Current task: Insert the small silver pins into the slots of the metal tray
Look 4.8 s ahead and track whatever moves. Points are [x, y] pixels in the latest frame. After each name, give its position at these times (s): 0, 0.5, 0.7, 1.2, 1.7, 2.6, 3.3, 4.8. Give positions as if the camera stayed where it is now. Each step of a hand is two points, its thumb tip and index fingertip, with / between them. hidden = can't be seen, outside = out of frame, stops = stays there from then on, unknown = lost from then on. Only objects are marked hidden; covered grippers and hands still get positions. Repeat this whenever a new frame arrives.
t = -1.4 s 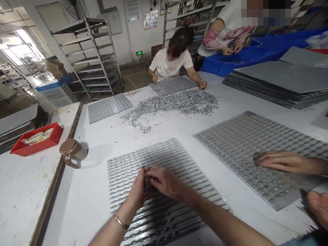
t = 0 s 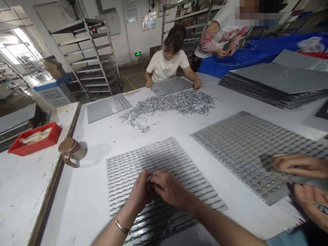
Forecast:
handful of small silver pins: [149, 185] [147, 189] [146, 190] [143, 193] [143, 191] [154, 195] hidden [124, 198]
left hand: [146, 169]/[154, 176] [157, 180]/[154, 188] [158, 181]/[155, 190] [150, 180]/[147, 186] [150, 178]/[147, 183] [154, 178]/[159, 190] [156, 187]/[154, 190] [129, 186]/[126, 186]
right hand: [153, 185]/[150, 189] [159, 186]/[159, 188] [160, 186]/[157, 187] [157, 169]/[156, 171] [156, 164]/[157, 167] [164, 199]/[160, 202] [165, 189]/[160, 191] unknown

